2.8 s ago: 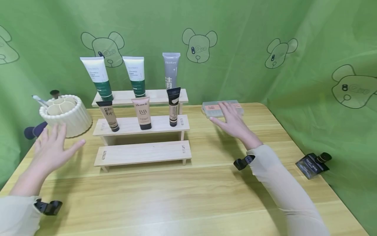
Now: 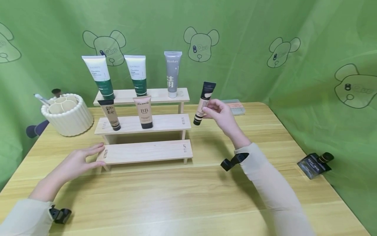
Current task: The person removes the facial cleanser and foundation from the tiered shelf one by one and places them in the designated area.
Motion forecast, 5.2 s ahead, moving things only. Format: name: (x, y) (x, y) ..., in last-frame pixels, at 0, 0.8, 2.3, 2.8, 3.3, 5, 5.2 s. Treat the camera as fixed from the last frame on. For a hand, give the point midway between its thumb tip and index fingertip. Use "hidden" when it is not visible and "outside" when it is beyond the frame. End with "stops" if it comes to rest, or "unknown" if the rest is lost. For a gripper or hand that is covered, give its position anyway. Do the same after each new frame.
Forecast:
slim black and beige foundation tube: (203, 104) (207, 126) (206, 132) stops
right hand: (213, 108) (216, 125) (216, 131) (215, 114) (196, 110) (159, 116) (161, 115)

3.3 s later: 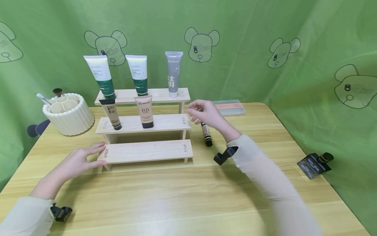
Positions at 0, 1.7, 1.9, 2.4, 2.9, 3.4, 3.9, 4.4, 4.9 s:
pink BB cream tube: (145, 112) (145, 113) (148, 112) (172, 112) (209, 111) (225, 124) (225, 130) stops
right hand: (197, 110) (160, 115) (162, 115) (185, 116) (220, 116) (237, 126) (237, 131) stops

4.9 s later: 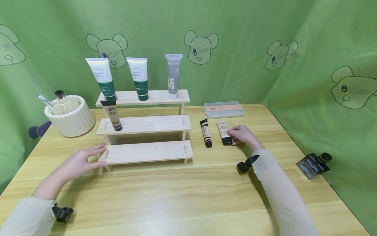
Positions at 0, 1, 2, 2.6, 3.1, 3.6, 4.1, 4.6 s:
tan foundation tube with black cap: (112, 116) (112, 116) (112, 116) (112, 116) (112, 116) (112, 116) (113, 116) (124, 118)
right hand: (236, 132) (228, 113) (174, 108) (143, 114) (130, 117) (126, 116) (126, 116) (136, 118)

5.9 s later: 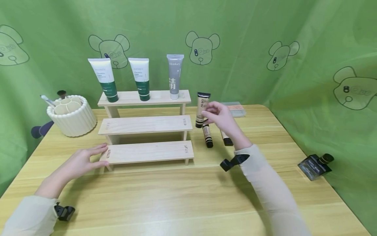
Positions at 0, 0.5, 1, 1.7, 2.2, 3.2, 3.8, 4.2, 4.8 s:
tan foundation tube with black cap: (202, 110) (231, 115) (244, 125) (246, 131) stops
right hand: (212, 111) (239, 115) (253, 124) (255, 129) (256, 129) (259, 125) (243, 94) (211, 80) (188, 72)

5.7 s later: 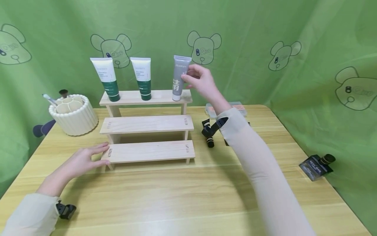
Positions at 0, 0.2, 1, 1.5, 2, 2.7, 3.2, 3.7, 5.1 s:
gray facial cleanser tube: (180, 77) (184, 79) (207, 116) (213, 152) (214, 167) (218, 166) stops
right hand: (192, 74) (197, 76) (219, 111) (224, 144) (225, 158) (228, 158) (228, 157) (229, 151) (162, 80)

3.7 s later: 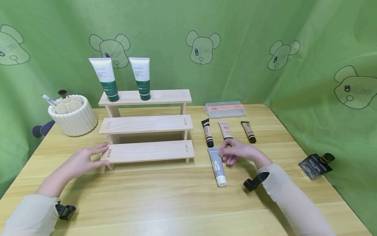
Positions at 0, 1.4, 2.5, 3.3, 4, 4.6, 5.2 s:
white and green facial cleanser tube: (141, 79) (141, 79) (147, 80) (178, 89) (209, 115) (226, 139) (236, 161)
right hand: (229, 150) (161, 80) (161, 74) (193, 86) (224, 110) (239, 132) (247, 152)

